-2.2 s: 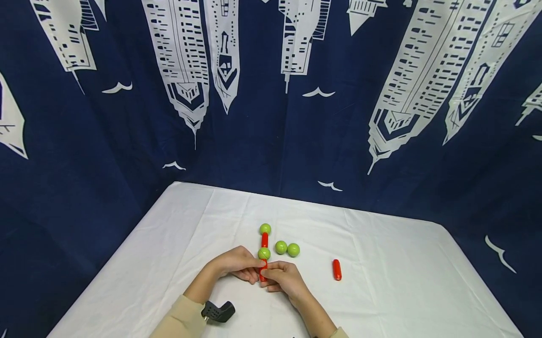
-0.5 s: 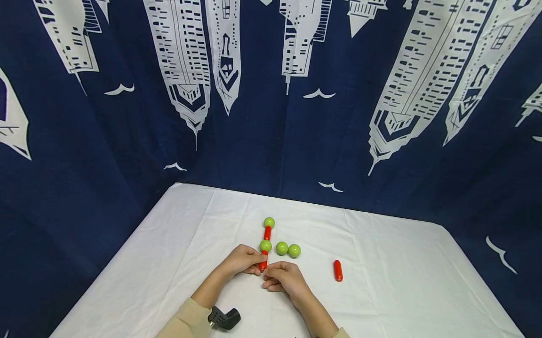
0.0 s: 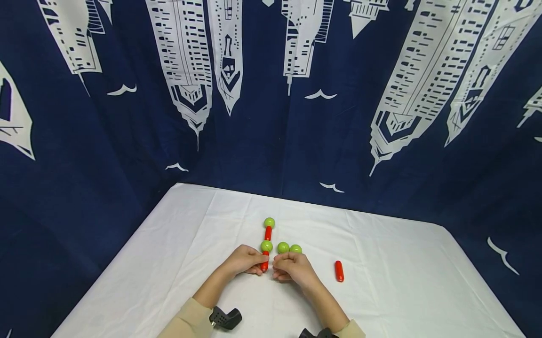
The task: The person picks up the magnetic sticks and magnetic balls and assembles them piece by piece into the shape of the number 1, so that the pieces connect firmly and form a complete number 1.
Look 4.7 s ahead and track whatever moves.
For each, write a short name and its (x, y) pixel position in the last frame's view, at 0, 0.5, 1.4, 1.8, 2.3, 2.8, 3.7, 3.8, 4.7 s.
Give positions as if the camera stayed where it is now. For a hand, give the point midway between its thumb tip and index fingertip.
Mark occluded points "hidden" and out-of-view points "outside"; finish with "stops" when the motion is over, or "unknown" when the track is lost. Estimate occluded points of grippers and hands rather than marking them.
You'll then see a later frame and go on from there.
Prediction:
green magnetic ball: (283, 248) (283, 248) (283, 248) (283, 248) (283, 248) (284, 242) (291, 237) (292, 238) (280, 266)
right hand: (279, 261) (286, 246) (290, 235) (287, 242) (286, 247) (287, 243) (294, 236) (295, 237) (284, 265)

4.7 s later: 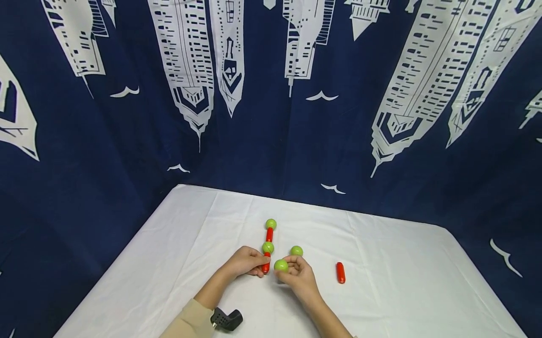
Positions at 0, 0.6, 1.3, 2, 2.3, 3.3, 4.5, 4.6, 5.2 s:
green magnetic ball: (281, 267) (271, 280) (267, 282) (267, 280) (267, 280) (270, 274) stops
right hand: (285, 266) (273, 281) (269, 282) (268, 280) (269, 279) (273, 274) (277, 269) (278, 269) (298, 264)

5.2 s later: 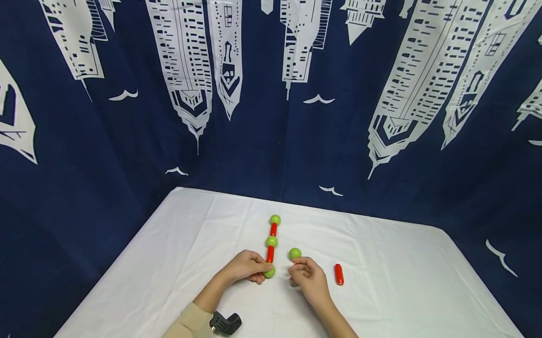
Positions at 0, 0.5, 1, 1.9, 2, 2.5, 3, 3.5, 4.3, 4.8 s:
red magnetic stick: (339, 274) (339, 274) (339, 274) (339, 270) (340, 270) (338, 271) (334, 274) (330, 273) (314, 276) (299, 279)
right hand: (297, 265) (320, 258) (339, 254) (343, 266) (343, 267) (341, 268) (339, 266) (333, 264) (318, 268) (304, 271)

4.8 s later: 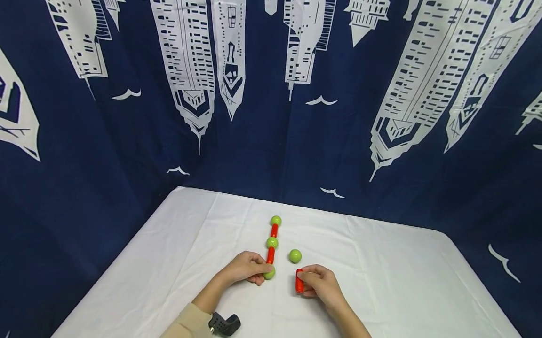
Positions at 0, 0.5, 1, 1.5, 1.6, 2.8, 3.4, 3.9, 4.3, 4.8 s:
red magnetic stick: (300, 281) (288, 283) (281, 285) (272, 289) (269, 290) stops
left hand: (276, 270) (276, 270) (276, 270) (276, 271) (276, 271) (276, 270) (271, 274) (271, 296) stops
right hand: (304, 272) (292, 275) (285, 277) (276, 279) stops

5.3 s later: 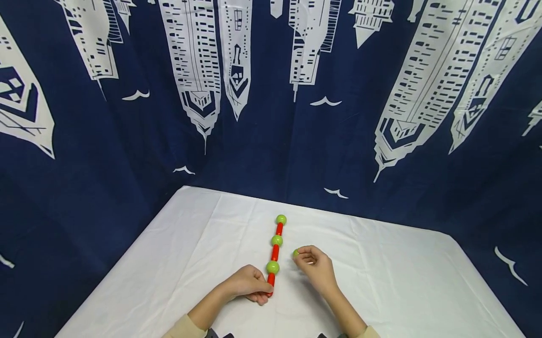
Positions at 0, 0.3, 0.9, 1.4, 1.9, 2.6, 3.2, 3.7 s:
green magnetic ball: (297, 254) (297, 254) (299, 255) (299, 254) (300, 257) (288, 278) (278, 300) (271, 304)
right hand: (301, 255) (307, 248) (302, 254) (301, 254) (302, 256) (289, 279) (280, 301) (272, 304)

